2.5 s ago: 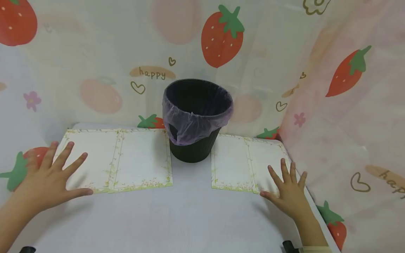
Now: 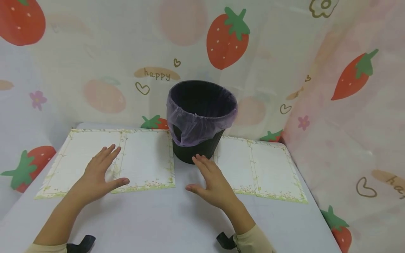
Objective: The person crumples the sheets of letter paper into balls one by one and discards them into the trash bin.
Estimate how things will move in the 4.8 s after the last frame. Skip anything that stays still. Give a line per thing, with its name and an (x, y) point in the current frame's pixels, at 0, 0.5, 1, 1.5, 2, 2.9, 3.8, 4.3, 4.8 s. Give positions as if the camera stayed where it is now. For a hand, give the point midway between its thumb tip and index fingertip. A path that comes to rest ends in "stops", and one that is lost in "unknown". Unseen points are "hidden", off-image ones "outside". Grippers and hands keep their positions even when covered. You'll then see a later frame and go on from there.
floral-bordered letter paper: (147, 159) (147, 159) (147, 159) (146, 162) (146, 170) (144, 190) (143, 188) stops
left hand: (128, 161) (133, 168) (133, 171) (133, 175) (134, 182) (129, 203) (128, 204) (128, 204) (125, 197)
right hand: (188, 169) (167, 167) (161, 170) (162, 179) (163, 189) (164, 168) (164, 166) (167, 164) (168, 169)

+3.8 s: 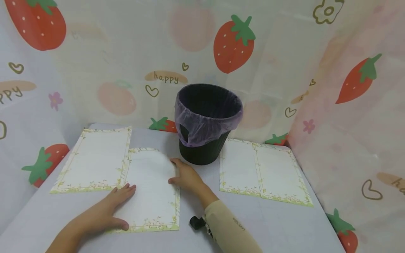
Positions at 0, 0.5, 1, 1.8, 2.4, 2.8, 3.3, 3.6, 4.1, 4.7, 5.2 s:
floral-bordered letter paper: (151, 187) (151, 187) (150, 184) (164, 172) (189, 158) (190, 164) (185, 161) (187, 163) (187, 165) (192, 177) (185, 173)
left hand: (136, 201) (136, 201) (133, 194) (138, 179) (163, 162) (182, 164) (181, 161) (182, 163) (181, 162) (188, 174) (173, 158)
right hand: (170, 166) (174, 164) (174, 169) (189, 163) (213, 155) (212, 153) (194, 165) (193, 166) (189, 179) (188, 183) (194, 180)

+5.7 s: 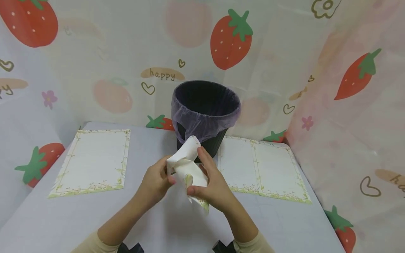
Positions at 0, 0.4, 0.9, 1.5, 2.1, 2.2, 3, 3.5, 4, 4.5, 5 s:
floral-bordered letter paper: (188, 172) (189, 174) (189, 176) (189, 177) (193, 176) (194, 175) (191, 174) (185, 172) (193, 174) (193, 178) (187, 181)
left hand: (178, 165) (187, 172) (187, 169) (188, 171) (193, 177) (193, 175) (191, 171) (185, 166) (189, 165) (193, 174) (189, 177)
right hand: (191, 163) (190, 164) (190, 165) (194, 161) (192, 165) (192, 165) (194, 158) (188, 169) (194, 168) (200, 164) (192, 167)

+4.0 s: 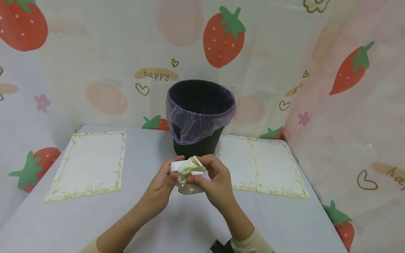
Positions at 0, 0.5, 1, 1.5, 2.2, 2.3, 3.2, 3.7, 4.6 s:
floral-bordered letter paper: (189, 174) (188, 178) (183, 182) (181, 176) (179, 173) (176, 172) (180, 169) (185, 172) (187, 180)
left hand: (184, 164) (188, 173) (185, 177) (178, 173) (182, 168) (177, 166) (177, 169) (183, 170) (187, 175)
right hand: (189, 167) (195, 163) (187, 167) (181, 177) (180, 173) (176, 175) (180, 173) (180, 170) (187, 176)

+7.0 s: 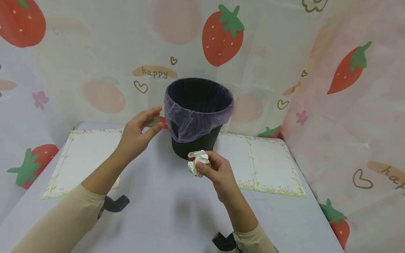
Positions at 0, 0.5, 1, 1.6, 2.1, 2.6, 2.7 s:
floral-bordered letter paper: (198, 162) (198, 163) (200, 162) (214, 147) (223, 116) (218, 93) (216, 89)
left hand: (163, 118) (166, 102) (174, 98) stops
right hand: (193, 158) (193, 158) (195, 157) (209, 143) (217, 117) (212, 94) (211, 89)

